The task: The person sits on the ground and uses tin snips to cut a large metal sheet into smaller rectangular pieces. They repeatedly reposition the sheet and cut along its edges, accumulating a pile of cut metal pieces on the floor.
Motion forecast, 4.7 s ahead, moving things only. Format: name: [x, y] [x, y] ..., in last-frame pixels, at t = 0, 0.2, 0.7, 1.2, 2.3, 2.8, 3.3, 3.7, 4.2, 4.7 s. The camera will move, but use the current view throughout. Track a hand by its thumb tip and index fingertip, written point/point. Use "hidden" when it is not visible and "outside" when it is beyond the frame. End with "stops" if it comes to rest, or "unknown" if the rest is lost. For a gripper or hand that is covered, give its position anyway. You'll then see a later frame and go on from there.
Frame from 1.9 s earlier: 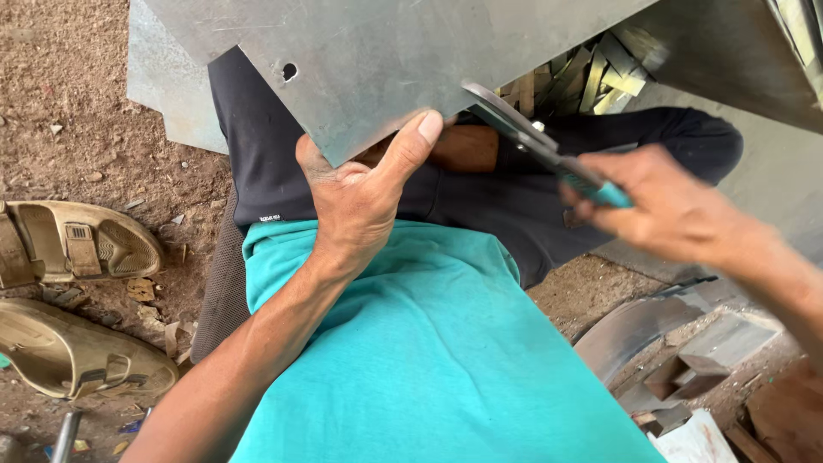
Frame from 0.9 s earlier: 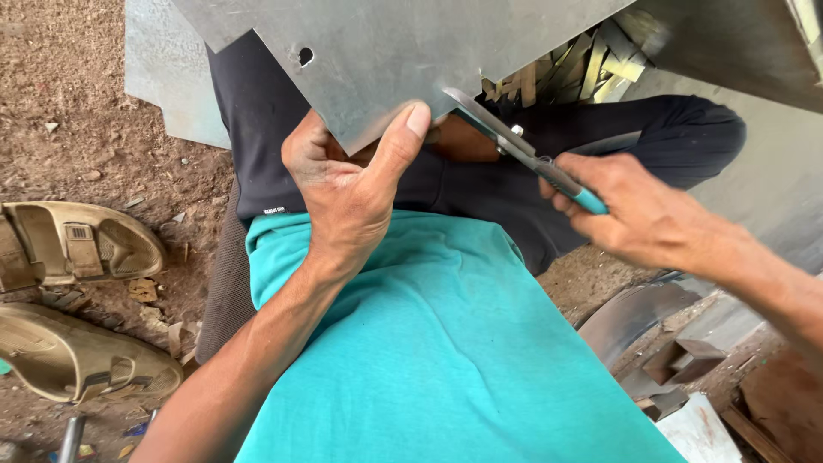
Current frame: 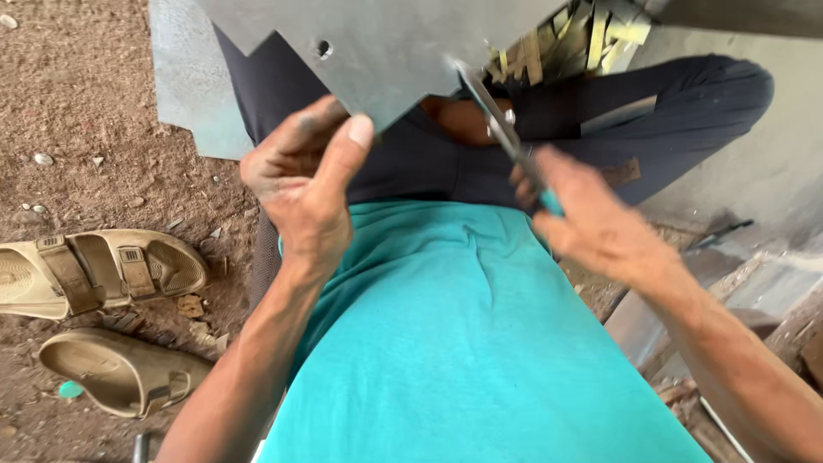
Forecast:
tin snips with teal handles: [507, 138] [462, 176] [487, 185] hidden [523, 209] stops
notched metal sheet with a hole: [379, 32] [402, 31] [382, 15] outside hidden hidden hidden hidden hidden hidden
small dark rectangular metal piece: [622, 172] [622, 172] [622, 172] [622, 172] [622, 172] [622, 172] [622, 172] [622, 172] [611, 209] [603, 236]
left hand: [358, 124]/[347, 97] [363, 128]/[357, 105] [455, 121]/[403, 79] [322, 131]/[324, 78] unknown
right hand: [534, 218]/[511, 180] [507, 258]/[477, 228] [514, 248]/[504, 231] [516, 188]/[510, 150] [700, 146]/[710, 122] unknown

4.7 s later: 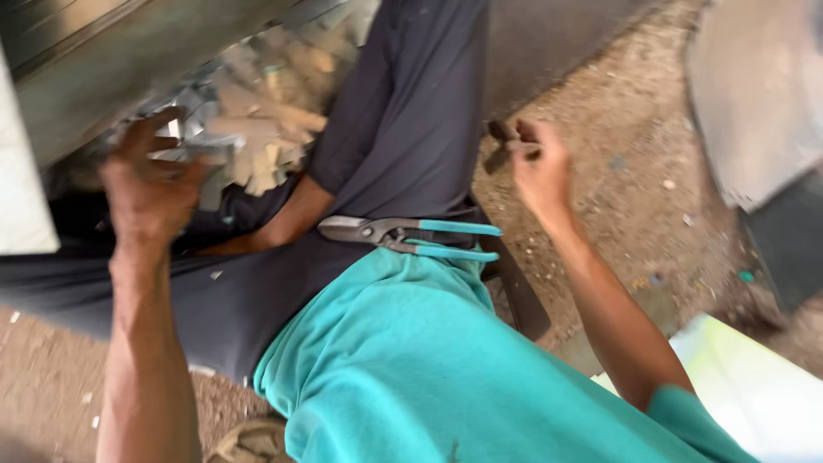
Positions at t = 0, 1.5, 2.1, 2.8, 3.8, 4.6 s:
tin snips with teal handles: [401, 234] [356, 220] [382, 212] [430, 161] [416, 159] [266, 164]
stained rectangular metal sheet: [15, 180] [15, 180] [15, 180] outside outside outside
left hand: [218, 158]/[204, 117] [276, 258]/[308, 289] [317, 226]/[325, 195] [160, 158]/[158, 156] outside [14, 275]/[9, 250]
right hand: [502, 121]/[508, 101] [353, 207]/[326, 193] [381, 286]/[344, 241] [423, 217]/[397, 183] [412, 200]/[390, 180] [317, 234]/[300, 221]

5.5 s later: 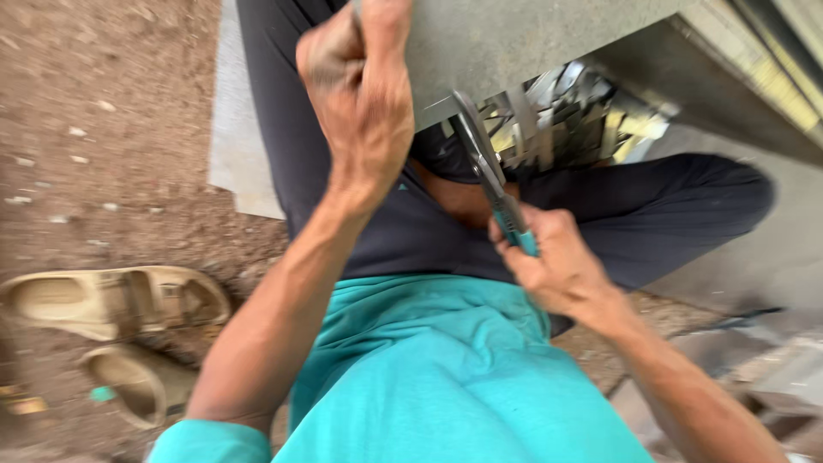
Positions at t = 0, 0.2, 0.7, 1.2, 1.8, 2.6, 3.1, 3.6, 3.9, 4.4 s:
tin snips with teal handles: [494, 183] [544, 234] [553, 240] [562, 224] [562, 257] [569, 234] [579, 241] [523, 216] [514, 209] [604, 252]
stained rectangular metal sheet: [514, 28] [468, 34] [559, 108] [538, 106] [470, 88] [575, 115] [527, 125] [447, 90] [450, 83] [508, 95]
left hand: [383, 8]/[380, 85] [481, 107]/[449, 156] [584, 174]/[578, 168] [576, 172]/[570, 168] [600, 129]/[580, 126] [603, 189]/[588, 182] [619, 181]/[601, 169] [422, 163]/[380, 95] [423, 176]/[378, 92] [560, 193]/[562, 165]
right hand: [513, 253]/[505, 244] [534, 300]/[512, 252] [529, 314]/[518, 247] [533, 282]/[524, 268] [535, 309]/[526, 300] [533, 298]/[526, 275] [533, 307]/[524, 291] [554, 297]/[503, 240] [553, 279]/[516, 239] [594, 311]/[583, 291]

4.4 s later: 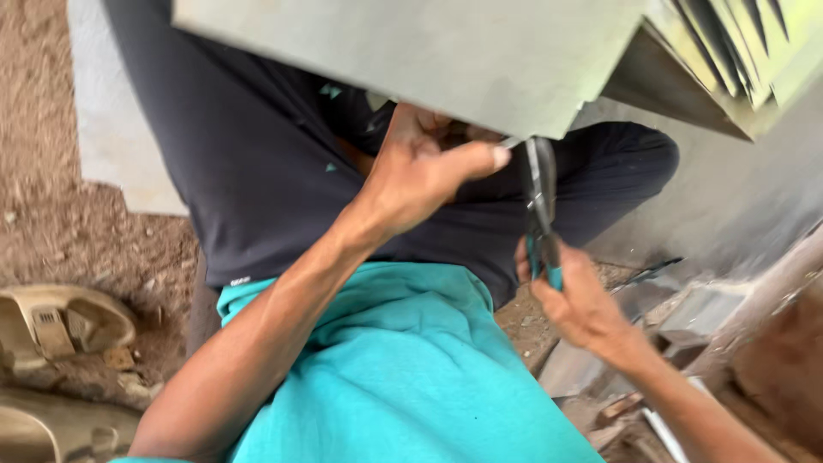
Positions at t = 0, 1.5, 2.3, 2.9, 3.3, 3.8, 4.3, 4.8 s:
tin snips with teal handles: [541, 219] [449, 217] [468, 202] [474, 123] [488, 148] [511, 249] [495, 230] [483, 232]
stained rectangular metal sheet: [437, 45] [576, 49] outside outside outside [577, 83] [623, 129] [576, 141]
left hand: [498, 156]/[498, 126] outside/[457, 17] outside [348, 74]/[299, 63] outside [574, 132]/[545, 159] [516, 151]/[506, 148] [516, 39]/[481, 77]
right hand: [535, 277]/[524, 259] [485, 270]/[474, 265] [484, 260]/[468, 240] [531, 181]/[493, 156] [538, 194]/[531, 188] [507, 295]/[491, 285] [468, 306]/[451, 271] [471, 303]/[456, 285]

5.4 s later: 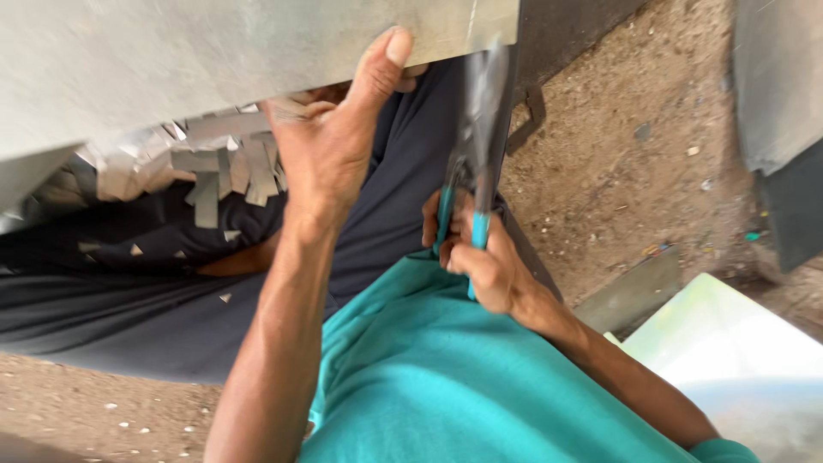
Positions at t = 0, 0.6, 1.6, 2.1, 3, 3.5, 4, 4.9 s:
tin snips with teal handles: [469, 167] [441, 148] [373, 198] [381, 191] [400, 197] [457, 178] [484, 134] [426, 119]
stained rectangular metal sheet: [231, 45] [240, 32] [186, 79] [191, 90] [149, 92] [217, 72] [183, 37] [185, 31]
left hand: [397, 54]/[390, 38] [407, 44]/[400, 27] [233, 218]/[232, 209] [237, 220]/[244, 213] [180, 225]/[135, 221] [215, 170]/[210, 166] [283, 85]/[260, 59] [397, 62]/[384, 48]
right hand: [458, 253]/[430, 219] [441, 240]/[423, 234] [427, 276]/[376, 226] [418, 255]/[407, 242] [441, 243]/[428, 237] [482, 238]/[467, 234] [477, 218]/[456, 204] [428, 212]/[412, 200]

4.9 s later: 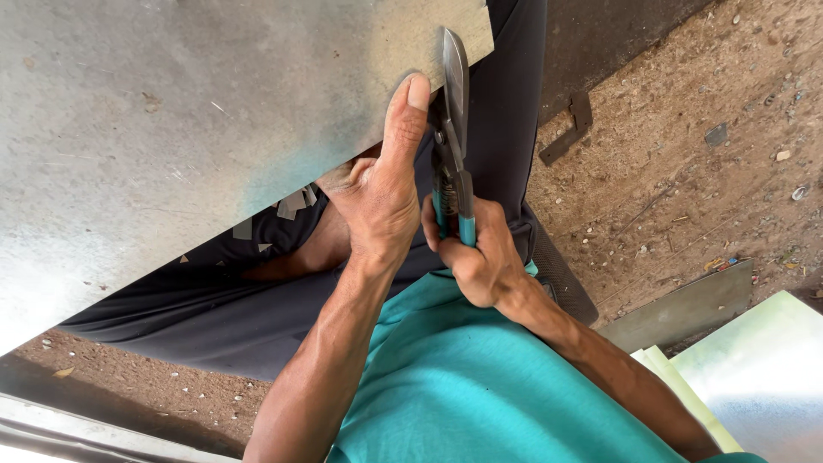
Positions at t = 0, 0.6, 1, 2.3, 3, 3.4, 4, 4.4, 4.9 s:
tin snips with teal handles: [451, 152] [445, 171] [453, 154] [467, 201] [401, 200] [414, 161] [309, 251] [262, 296] [278, 230]
stained rectangular metal sheet: [206, 109] [163, 154] [175, 149] [177, 200] [144, 239] [4, 162] outside outside outside
tan two-strap sandal: [280, 438] [280, 438] [280, 438] [280, 438] [280, 438] [280, 438] [280, 438] [280, 438] outside
left hand: [416, 106]/[406, 88] [364, 126]/[345, 108] [370, 125]/[360, 115] [243, 216]/[240, 225] [245, 259]/[221, 226] [250, 259]/[227, 217] outside outside [265, 411]/[247, 428]
right hand: [449, 246]/[434, 233] [470, 271]/[432, 224] [472, 243]/[453, 230] [518, 261]/[493, 232] [471, 259]/[444, 228] [477, 206]/[484, 190] [365, 289]/[356, 282] [325, 311]/[323, 307] [345, 257]/[335, 253]

